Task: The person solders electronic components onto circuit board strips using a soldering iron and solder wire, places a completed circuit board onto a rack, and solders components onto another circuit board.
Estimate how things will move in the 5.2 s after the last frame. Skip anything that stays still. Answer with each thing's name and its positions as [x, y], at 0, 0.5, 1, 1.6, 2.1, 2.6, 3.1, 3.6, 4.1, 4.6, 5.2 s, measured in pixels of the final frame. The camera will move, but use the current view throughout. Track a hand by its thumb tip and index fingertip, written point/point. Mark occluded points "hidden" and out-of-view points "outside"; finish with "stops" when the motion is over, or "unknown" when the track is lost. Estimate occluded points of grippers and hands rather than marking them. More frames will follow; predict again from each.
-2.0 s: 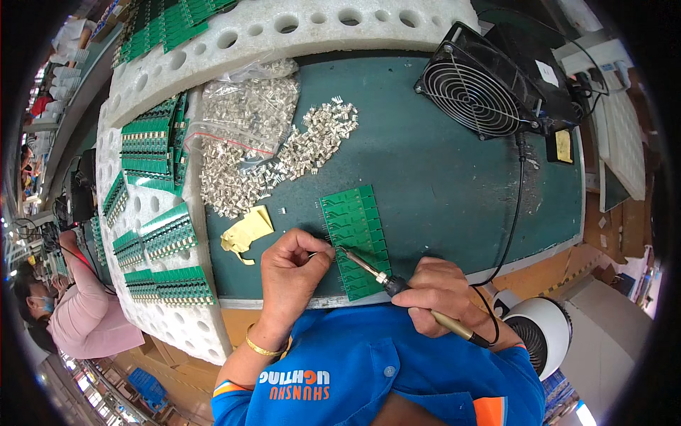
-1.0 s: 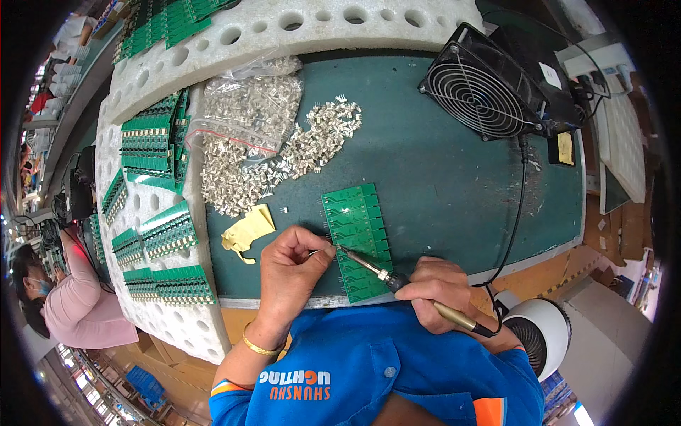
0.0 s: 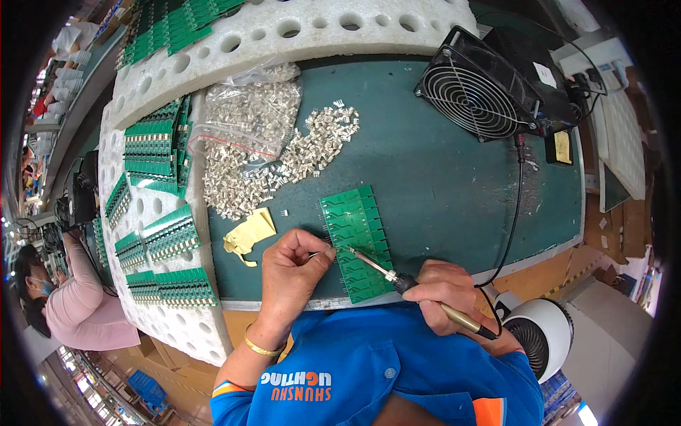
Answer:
soldering iron: [405, 284] [403, 281] [411, 272] [404, 225] [415, 211] [421, 211] [420, 208] [416, 202] [408, 200] [398, 200] [393, 208]
green circuit board panel: [358, 242] [357, 241] [360, 240] [368, 238] [370, 241] [375, 241] [372, 244] [370, 240] [367, 238] stops
solder wire: [316, 255] [317, 252] [319, 252] [321, 250] [310, 248] [313, 261] [318, 261] [323, 263] stops
left hand: [333, 252]/[326, 250] [331, 252]/[325, 251] [334, 254]/[324, 252] [338, 248]/[330, 245] [329, 249]/[322, 244] [320, 263]/[315, 255] [324, 263]/[320, 257] [338, 265]/[338, 256] [341, 264]/[337, 239] [339, 266]/[335, 236] [344, 262]/[332, 228]
right hand: [419, 299]/[412, 293] [416, 295]/[410, 287] [425, 286]/[416, 272] [385, 264]/[393, 246] [389, 248]/[403, 234] [396, 246]/[412, 231] [394, 248]/[414, 229] [392, 244]/[412, 218] [386, 239]/[403, 217] [384, 237]/[391, 220] [380, 241]/[384, 226]

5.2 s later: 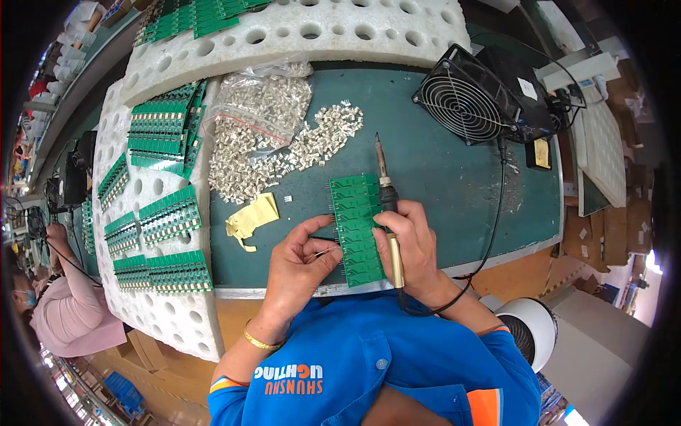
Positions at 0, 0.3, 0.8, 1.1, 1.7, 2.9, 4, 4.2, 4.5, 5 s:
soldering iron: [388, 199] [384, 211] [355, 223] [363, 224] [356, 228] [403, 283] [403, 281] [409, 280] [413, 275] [392, 228]
left hand: [339, 251]/[328, 220] [341, 250]/[328, 217] [343, 250]/[330, 223] [342, 252]/[335, 239] [339, 256]/[336, 255] [335, 254]/[334, 254] [338, 254]/[336, 255] [337, 254]/[336, 255] [335, 252]/[333, 252] [335, 247]/[329, 249]
right hand: [375, 231]/[381, 214] [365, 244]/[374, 231] [352, 263]/[344, 245] [357, 262]/[350, 244] [355, 267]/[347, 247] [414, 297]/[407, 289] [417, 293]/[408, 287] [423, 295]/[414, 286] [421, 291]/[416, 279] [377, 267]/[384, 245]

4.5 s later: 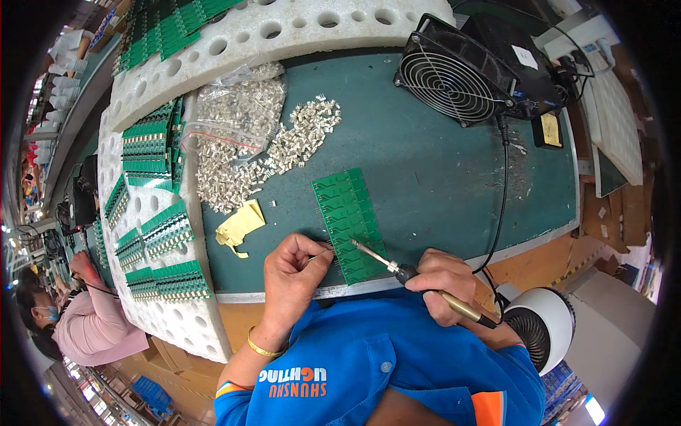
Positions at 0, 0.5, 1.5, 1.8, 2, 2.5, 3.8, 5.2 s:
soldering iron: [408, 276] [382, 226] [388, 225] [388, 230] [387, 233] [383, 238] [379, 242] [401, 276]
solder wire: [315, 257] [314, 253] [275, 214] [306, 268] [320, 278] [330, 279] [330, 276] hidden
small metal connector: [273, 203] [273, 203] [316, 253] [328, 266] [336, 275] hidden hidden hidden
left hand: [327, 253]/[325, 254] [326, 249]/[320, 250] [277, 208]/[271, 203] [321, 266]/[317, 261] [337, 279]/[333, 272] [345, 275]/[335, 253] [344, 275]/[327, 251] unknown
right hand: [419, 292]/[410, 281] [371, 267]/[373, 246] [377, 268]/[380, 242] [371, 272]/[377, 251] [373, 273]/[377, 255] [374, 273]/[378, 263] [372, 273]/[373, 265] [405, 322]/[403, 287]

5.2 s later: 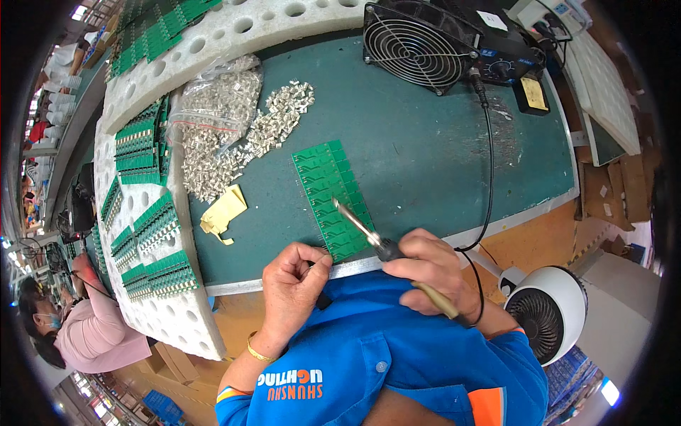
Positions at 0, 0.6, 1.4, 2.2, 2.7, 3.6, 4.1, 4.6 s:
soldering iron: [388, 251] [399, 279] [401, 279] [408, 276] [409, 266] [395, 212] stops
green circuit board panel: hidden [335, 200] [336, 200] [336, 199] [334, 199] [349, 193] stops
solder wire: hidden [317, 265] [319, 266] [317, 265] [315, 262] [335, 250] stops
right hand: [396, 302]/[392, 263] [421, 292]/[406, 286] [423, 296]/[406, 287] [428, 289]/[414, 285] [423, 283]/[413, 273] [382, 251]/[386, 231] [388, 250]/[392, 231] [392, 248]/[394, 230]

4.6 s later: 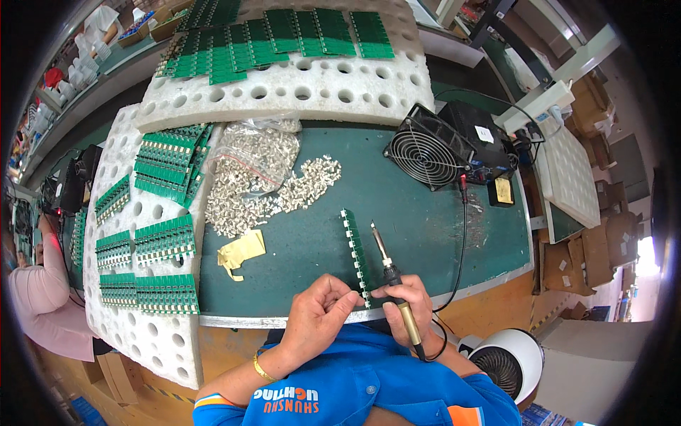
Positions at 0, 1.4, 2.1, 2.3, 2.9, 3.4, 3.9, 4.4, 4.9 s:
soldering iron: [393, 276] [393, 276] [387, 260] [385, 259] [383, 263] [380, 256] stops
solder wire: [340, 298] [341, 298] [327, 298] [311, 281] [306, 241] [309, 238] stops
left hand: [354, 294]/[348, 298] [355, 294]/[351, 296] [341, 293]/[337, 298] [324, 277]/[319, 280] [320, 240]/[321, 241] stops
right hand: [382, 302]/[387, 287] [384, 302]/[388, 288] [373, 292]/[382, 273] [376, 290]/[381, 272] [383, 292]/[382, 270] [396, 278]/[385, 260] stops

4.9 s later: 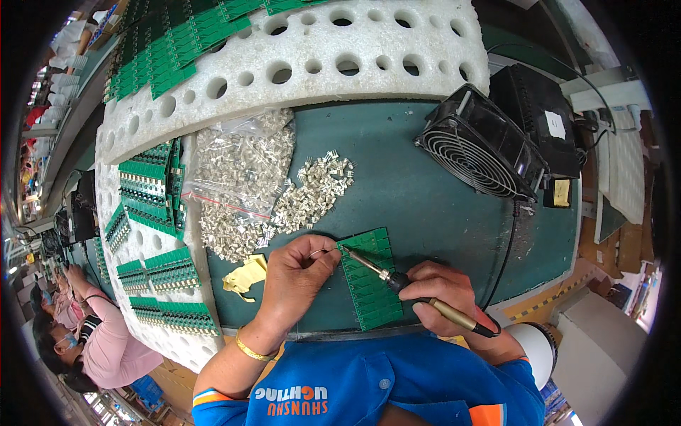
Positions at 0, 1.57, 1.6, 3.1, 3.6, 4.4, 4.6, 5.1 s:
soldering iron: [399, 282] [388, 284] [387, 282] [414, 252] [415, 248] [418, 254] [421, 262] [413, 269]
solder wire: [323, 251] [354, 292] [360, 297] [333, 241] stops
left hand: [337, 253]/[338, 253] [339, 289]/[340, 290] [344, 293]/[344, 294] [323, 250]/[321, 253] stops
right hand: [415, 304]/[404, 292] [376, 327]/[385, 307] [370, 321]/[381, 306] [424, 248]/[419, 243] [423, 248]/[419, 244] [426, 256]/[424, 251] [429, 265]/[427, 259] [418, 286]/[416, 280]

